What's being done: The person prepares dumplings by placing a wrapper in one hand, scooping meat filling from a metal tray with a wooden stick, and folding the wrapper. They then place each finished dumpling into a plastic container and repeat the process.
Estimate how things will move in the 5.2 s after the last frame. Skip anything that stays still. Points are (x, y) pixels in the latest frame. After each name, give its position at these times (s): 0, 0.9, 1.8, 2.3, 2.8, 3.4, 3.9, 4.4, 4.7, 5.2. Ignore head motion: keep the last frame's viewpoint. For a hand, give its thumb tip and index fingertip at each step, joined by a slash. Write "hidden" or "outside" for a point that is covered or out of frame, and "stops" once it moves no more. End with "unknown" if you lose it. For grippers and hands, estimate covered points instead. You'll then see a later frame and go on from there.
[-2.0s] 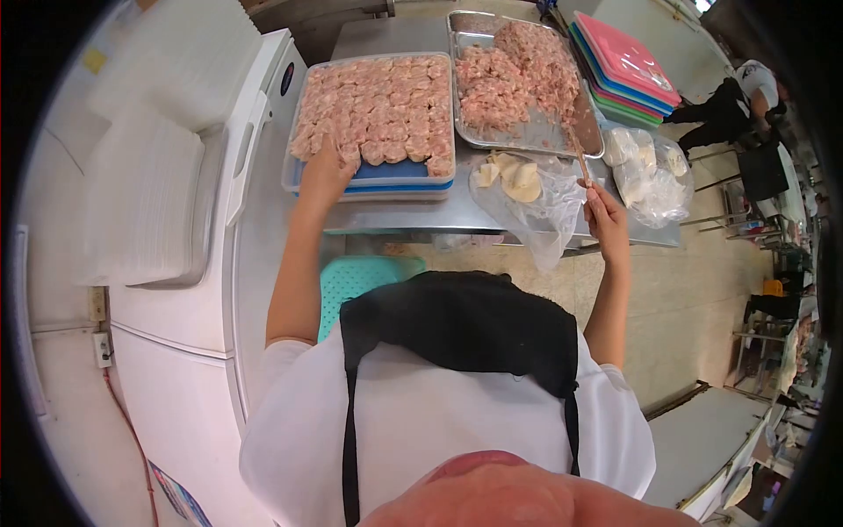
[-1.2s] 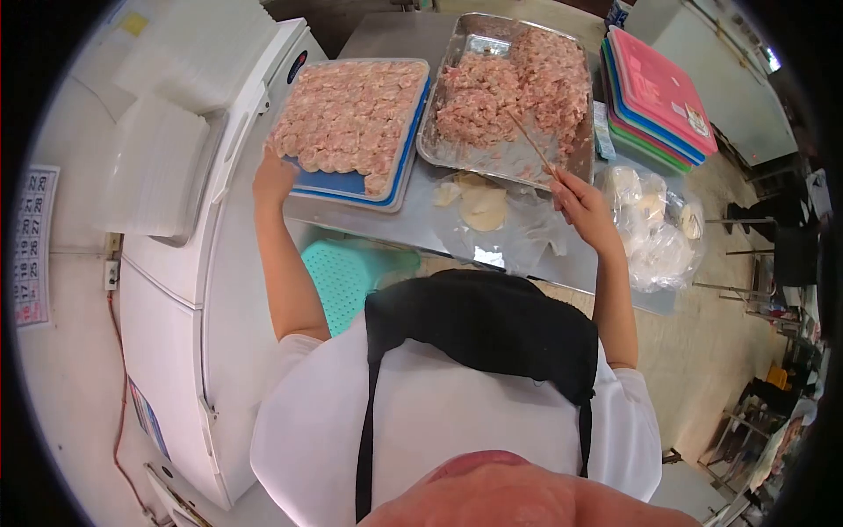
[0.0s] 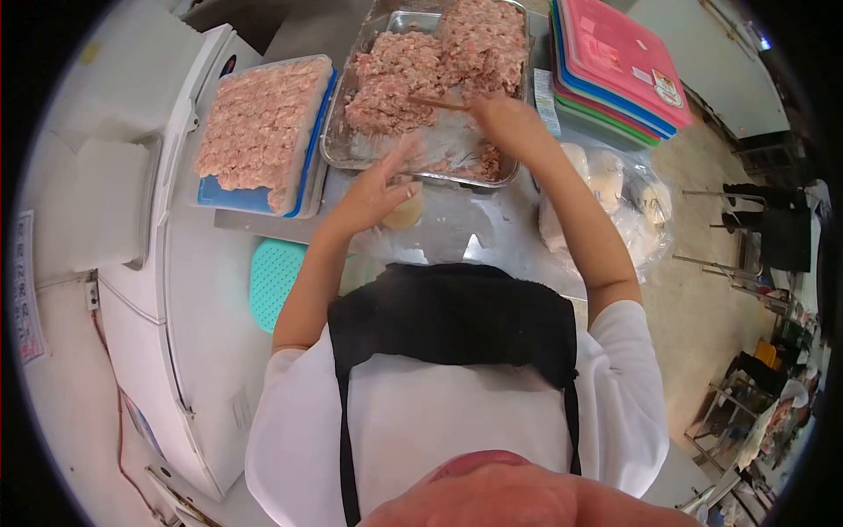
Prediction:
flat wooden stick: (443, 104) (464, 130) (373, 159) (383, 123) (423, 92) (426, 132) (454, 99) (444, 117) (471, 116) (421, 134)
round dumpling wrapper: hidden (393, 197) (263, 137) (308, 115) (371, 85) (373, 113) (396, 101) (391, 111) (390, 108) (387, 125)
left hand: (413, 185)/(423, 144) (380, 190)/(387, 183) (244, 148)/(244, 146) (283, 97)/(302, 85) (336, 72)/(356, 46) (321, 100)/(371, 86) (411, 114)/(391, 60) (410, 128)/(408, 102) (403, 124)/(393, 92) (400, 146)/(399, 116)
right hand: (480, 116)/(478, 108) (495, 138)/(508, 142) (393, 168)/(399, 170) (395, 132)/(397, 151) (439, 109)/(421, 116) (457, 150)/(460, 133) (496, 129)/(485, 134) (484, 130)/(475, 111) (496, 125)/(499, 119) (471, 155)/(469, 139)

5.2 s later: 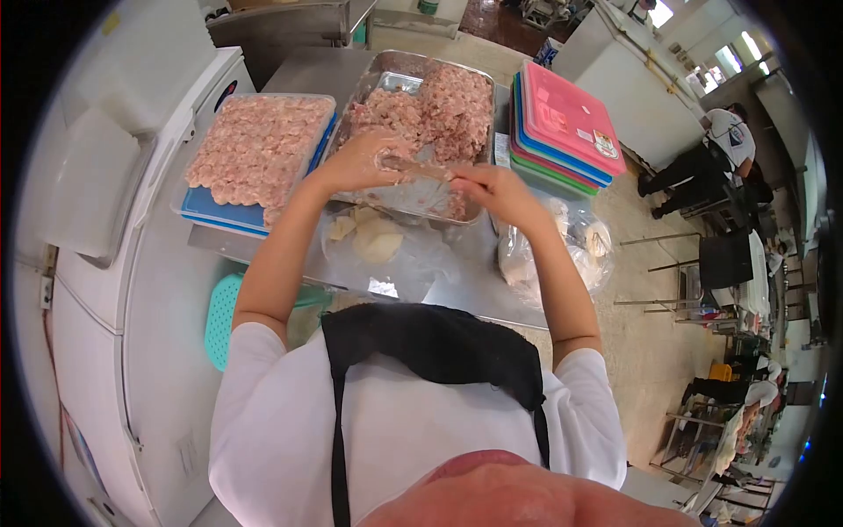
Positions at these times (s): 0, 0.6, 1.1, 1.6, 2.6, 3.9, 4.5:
flat wooden stick: (420, 169) (290, 174) (332, 191) (357, 189) (457, 207) (417, 204) (369, 170)
round dumpling wrapper: (391, 159) (266, 166) (190, 183) (214, 179) hidden hidden hidden
round dumpling wrapper: hidden hidden hidden hidden (385, 237) (304, 165) (291, 140)
left hand: (400, 177)/(401, 154) (279, 181)/(275, 156) (197, 198)/(187, 170) (220, 190)/(213, 160) (388, 250)/(388, 235) (288, 157)/(300, 151) (274, 135)/(285, 123)
right hand: (459, 187)/(456, 176) (318, 198)/(327, 180) (340, 217)/(351, 205) (363, 214)/(374, 203) (478, 212)/(480, 216) (438, 215)/(440, 220) (380, 178)/(383, 190)

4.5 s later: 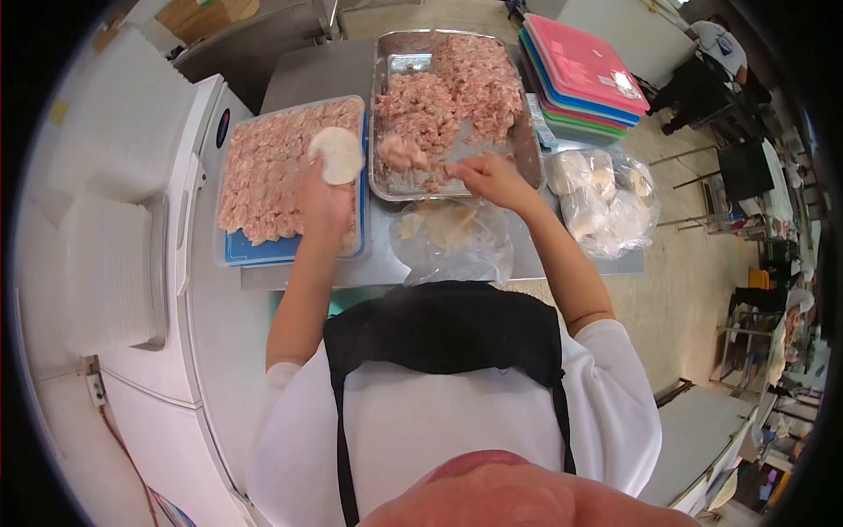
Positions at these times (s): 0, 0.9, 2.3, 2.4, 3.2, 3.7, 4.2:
flat wooden stick: (435, 166) (482, 140) (479, 152) (472, 155) (389, 213) (434, 206) (452, 177)
round dumpling wrapper: (336, 154) (425, 128) (451, 151) (436, 153) (212, 241) (224, 235) (221, 229)
left hand: (316, 154)/(321, 137) (394, 102)/(424, 96) (470, 170)/(462, 136) (455, 173)/(446, 140) (225, 256)/(214, 233) (241, 247)/(223, 219) (226, 246)/(219, 212)
right hand: (452, 173)/(453, 182) (524, 159)/(521, 146) (524, 165)/(514, 149) (525, 167)/(517, 150) (419, 238)/(417, 216) (456, 242)/(455, 226) (482, 207)/(477, 195)

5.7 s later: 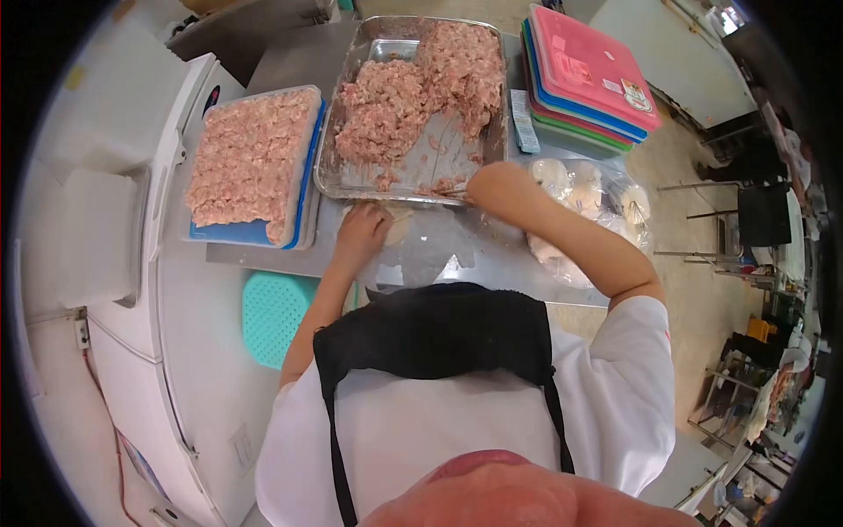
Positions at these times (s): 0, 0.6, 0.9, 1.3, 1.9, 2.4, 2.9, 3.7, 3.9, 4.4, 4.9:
flat wooden stick: (452, 192) (451, 177) (455, 137) (463, 154) (448, 191) (465, 156) (411, 191) (385, 160) (359, 139) (383, 182) (394, 147)
round dumpling wrapper: (393, 221) (366, 211) (331, 196) (311, 190) (313, 200) (310, 207) (285, 202) (304, 166) (344, 138) (287, 160) (342, 143)
left hand: (387, 225)/(387, 217) (353, 207)/(361, 207) (318, 189)/(332, 188) (288, 182)/(301, 179) (288, 201)/(302, 181) (304, 202)/(305, 186) (269, 195)/(277, 183) (283, 164)/(298, 150) (295, 132)/(328, 117) (246, 166)/(271, 143) (292, 134)/(337, 119)
right hand: (485, 197)/(488, 195) (481, 172)/(487, 174) (484, 147)/(491, 148) (479, 162)/(486, 164) (476, 187)/(481, 189) (486, 171)/(490, 172) (441, 197)/(448, 199) (403, 168)/(408, 178) (394, 164)/(394, 150) (394, 184)/(407, 186) (429, 157)/(426, 144)

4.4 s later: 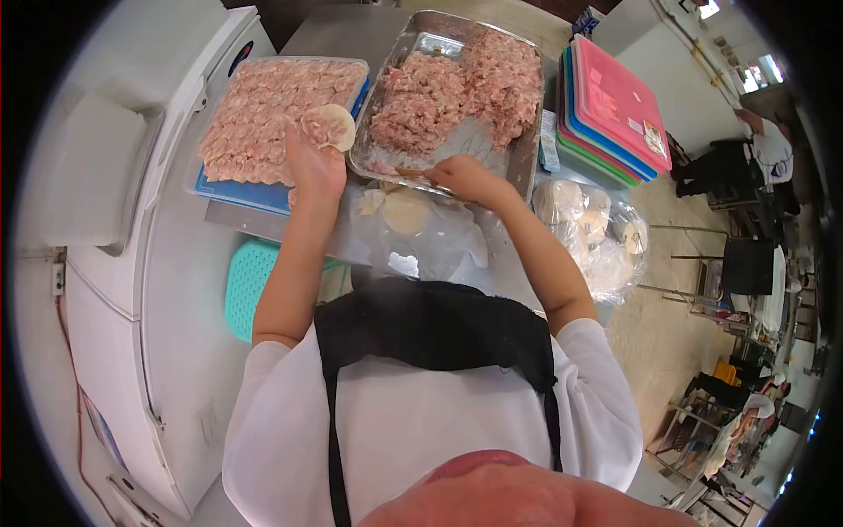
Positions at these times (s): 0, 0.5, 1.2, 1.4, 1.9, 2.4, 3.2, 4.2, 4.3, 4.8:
flat wooden stick: (414, 171) (445, 140) (470, 117) (462, 133) (451, 125) (436, 156) (294, 173) (381, 180) (389, 174) (467, 131)
round dumpling wrapper: (328, 128) (389, 123) (421, 108) (404, 123) (395, 117) (410, 137) (266, 164) (197, 157) (204, 152) hidden
left hand: (285, 123)/(313, 107) (343, 103)/(386, 99) (440, 115)/(423, 73) (417, 137)/(420, 100) (408, 130)/(403, 107) (422, 161)/(422, 124) (284, 184)/(283, 152) (201, 171)/(195, 148) (206, 166)/(201, 140) (165, 179)/(163, 172)
right hand: (426, 176)/(435, 180) (477, 157)/(475, 144) (506, 141)/(486, 144) (498, 155)/(484, 142) (478, 143)/(472, 133) (474, 179)/(464, 156) (347, 207)/(350, 184) (392, 233)/(398, 213) (402, 229)/(407, 209) (476, 166)/(472, 158)

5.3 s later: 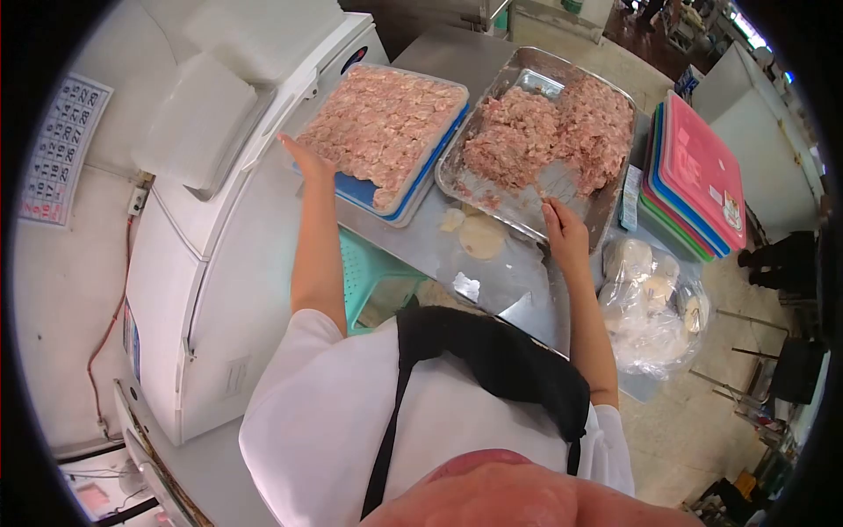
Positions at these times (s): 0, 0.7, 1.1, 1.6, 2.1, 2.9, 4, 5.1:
flat wooden stick: (537, 183) (534, 182) (538, 185) (530, 181) (541, 178) (555, 171) (542, 184) (496, 207)
round dumpling wrapper: hidden hidden hidden hidden hidden hidden (491, 238) (420, 135)
left hand: (277, 131)/(292, 132) (305, 134)/(326, 126) (319, 135)/(336, 122) (422, 216)/(405, 176) (374, 192)/(359, 159) (436, 250)/(454, 239) (485, 226)/(485, 217) (403, 119)/(414, 116)
right hand: (547, 208)/(550, 201) (550, 210)/(549, 202) (551, 211)/(548, 204) (545, 211)/(544, 206) (549, 205)/(547, 201) (553, 201)/(551, 201) (554, 199)/(559, 203) (518, 220)/(523, 224)

